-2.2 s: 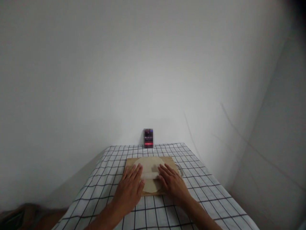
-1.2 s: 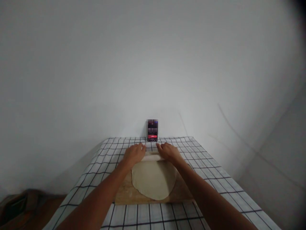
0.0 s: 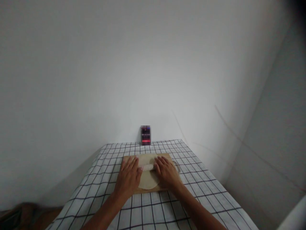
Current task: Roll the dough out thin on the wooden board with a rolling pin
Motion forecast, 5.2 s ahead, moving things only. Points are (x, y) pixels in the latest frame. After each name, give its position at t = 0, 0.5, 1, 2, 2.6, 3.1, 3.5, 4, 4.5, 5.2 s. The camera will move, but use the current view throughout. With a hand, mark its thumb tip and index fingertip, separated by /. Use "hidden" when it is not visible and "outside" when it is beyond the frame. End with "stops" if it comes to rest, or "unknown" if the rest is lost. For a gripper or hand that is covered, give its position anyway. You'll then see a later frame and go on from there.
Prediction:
wooden rolling pin: (148, 167) (148, 173) (148, 158) (149, 163) (150, 171) (145, 160) (154, 147) (155, 143) (157, 144) (162, 136)
left hand: (141, 169)/(141, 160) (141, 183)/(142, 169) (143, 149)/(140, 152) (142, 160)/(141, 157) (142, 177)/(144, 166) (139, 145)/(141, 150) (139, 150)/(138, 155) (148, 152)/(149, 153) (141, 161)/(140, 164) (141, 148)/(139, 152)
right hand: (156, 164)/(155, 160) (159, 177)/(156, 168) (152, 146)/(155, 150) (157, 158)/(155, 158) (159, 175)/(157, 165) (152, 160)/(152, 157) (161, 152)/(161, 150) (158, 152)/(157, 151) (157, 149)/(160, 154) (158, 150)/(162, 154)

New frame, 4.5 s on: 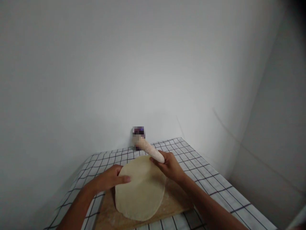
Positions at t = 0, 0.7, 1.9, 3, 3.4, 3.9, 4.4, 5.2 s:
wooden rolling pin: (152, 151) (158, 140) (157, 150) (153, 185) (152, 171) (151, 163) (153, 175) (152, 169)
left hand: (133, 179)/(133, 181) (131, 161)/(130, 165) (165, 193)/(166, 174) (142, 171)/(147, 167) (141, 162)/(141, 163) (138, 151)/(137, 154) (140, 168)/(142, 161) (142, 161)/(143, 158)
right hand: (153, 159)/(158, 164) (155, 160)/(160, 164) (159, 159)/(165, 163) (161, 188)/(159, 178) (158, 157)/(159, 161) (155, 149)/(157, 153) (165, 171)/(161, 167) (158, 155)/(160, 158)

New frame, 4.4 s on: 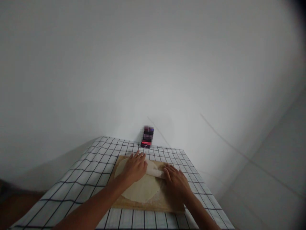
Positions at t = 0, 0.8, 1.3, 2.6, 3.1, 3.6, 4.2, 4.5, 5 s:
wooden rolling pin: (154, 172) (153, 166) (153, 164) (155, 192) (153, 171) (154, 181) (152, 168) (148, 165) (153, 178)
left hand: (145, 162)/(147, 156) (147, 156)/(147, 155) (146, 154)/(145, 152) (142, 201)/(149, 186) (147, 161)/(146, 156) (147, 171)/(149, 163) (147, 158)/(146, 154) (144, 154)/(143, 153) (149, 174)/(149, 164)
right hand: (165, 172)/(162, 168) (162, 157)/(162, 160) (163, 156)/(162, 159) (171, 192)/(167, 184) unknown

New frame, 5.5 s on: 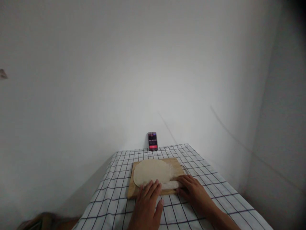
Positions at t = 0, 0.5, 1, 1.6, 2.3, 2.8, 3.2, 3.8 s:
wooden rolling pin: (164, 186) (172, 142) (172, 143) (170, 144) (170, 144) (171, 150) (172, 142) (182, 155)
flat round sheet of dough: (152, 172) (152, 172) (154, 172) (153, 169) (154, 167) (155, 168) (156, 165) (150, 173)
left hand: (161, 201)/(163, 185) (139, 171)/(137, 163) (146, 159)/(146, 159) (148, 157)/(148, 161) (149, 156)/(150, 159) (150, 159)/(150, 162) (148, 152)/(146, 155) (160, 152)/(158, 151)
right hand: (177, 189)/(174, 181) (174, 150)/(177, 158) (172, 150)/(176, 157) (172, 152)/(176, 158) (171, 153)/(175, 159) (164, 160)/(166, 163) (164, 155)/(166, 159) (179, 166)/(180, 172)

